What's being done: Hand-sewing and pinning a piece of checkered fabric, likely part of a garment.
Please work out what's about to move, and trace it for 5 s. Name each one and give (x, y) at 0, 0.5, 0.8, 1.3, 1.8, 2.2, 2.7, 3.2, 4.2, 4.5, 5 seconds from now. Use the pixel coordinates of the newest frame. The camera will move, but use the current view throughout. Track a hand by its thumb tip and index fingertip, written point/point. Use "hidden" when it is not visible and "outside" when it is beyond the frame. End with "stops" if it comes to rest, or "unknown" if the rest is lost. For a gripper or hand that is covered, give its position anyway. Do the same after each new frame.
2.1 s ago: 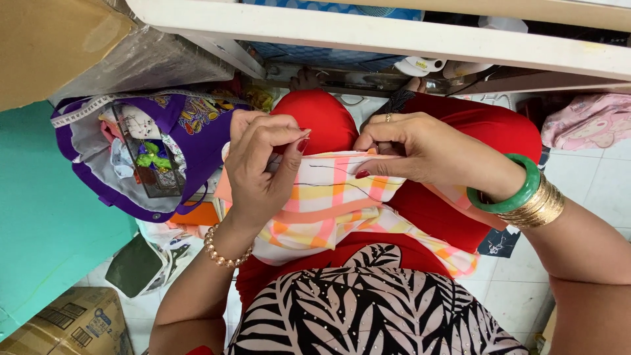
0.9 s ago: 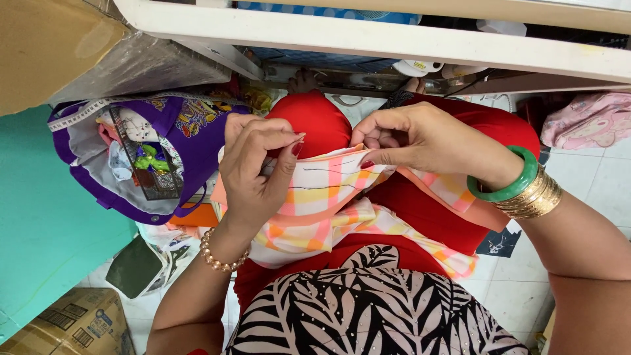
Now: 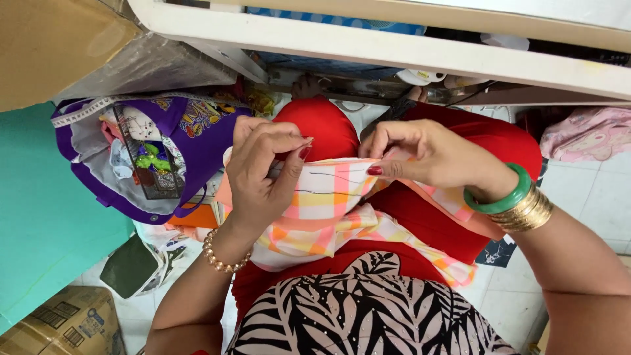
pink and yellow checkered fabric: (327, 200) (333, 198) (333, 199) (338, 202) (338, 205) (342, 209) (343, 217) (334, 202) (328, 208) (335, 208) (343, 220)
sewing needle with black thread: (309, 142) (297, 138) (304, 171) (308, 166) (309, 164) (319, 167) (323, 172) (313, 167) (313, 168) (317, 165) (339, 173)
left hand: (301, 143)/(306, 146) (291, 144)/(297, 143) (293, 184)/(289, 191) (295, 174)/(294, 185) (296, 176)/(296, 185) (307, 177)/(306, 182) (322, 168)/(303, 185) (307, 170)/(309, 174) (309, 167)/(309, 174) (310, 162)/(300, 177) (331, 163)/(332, 176)
right hand: (369, 172)/(367, 168) (363, 162)/(366, 161) (357, 164)/(362, 158) (368, 170)/(372, 167) (364, 180)/(372, 174) (368, 184)/(375, 179) (370, 185)/(380, 183) (366, 154)/(382, 155) (363, 159)/(373, 158) (370, 164)/(372, 162) (344, 180)/(357, 187)

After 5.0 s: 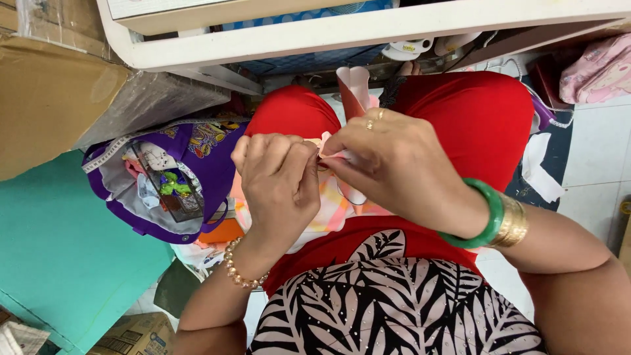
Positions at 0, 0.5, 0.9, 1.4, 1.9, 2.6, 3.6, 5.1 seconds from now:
sewing needle with black thread: (319, 155) (320, 170) (327, 171) (315, 150) (316, 142) (315, 139) (311, 143) (313, 159)
left hand: (309, 147)/(313, 159) (313, 169)/(314, 179) (324, 168)/(319, 178) (309, 157)/(300, 168) (306, 161)/(304, 166) (310, 148)/(310, 156) (302, 145)/(298, 152) (301, 163)/(301, 168)
right hand: (321, 159)/(334, 162) (351, 150)/(340, 145) (340, 159)/(326, 161) (357, 137)/(347, 132) (354, 131)/(356, 132) (333, 124)/(339, 118) (342, 136)/(342, 127) (356, 148)/(338, 143)

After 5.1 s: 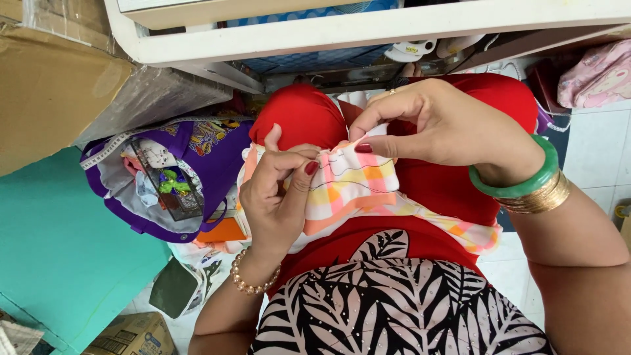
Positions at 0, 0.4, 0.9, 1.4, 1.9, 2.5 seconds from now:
sewing needle with black thread: (320, 160) (311, 159) (324, 159) (329, 155) (332, 165) (346, 147)
left hand: (309, 164)/(308, 168) (303, 161)/(303, 168) (316, 160)/(317, 170) (323, 156)/(324, 161) (333, 180)/(325, 168) (352, 169)/(338, 151)
right hand: (364, 149)/(346, 144) (352, 147)/(337, 151) (335, 155)/(325, 146) (331, 158)/(328, 141) (342, 154)/(335, 147) (351, 146)/(341, 149)

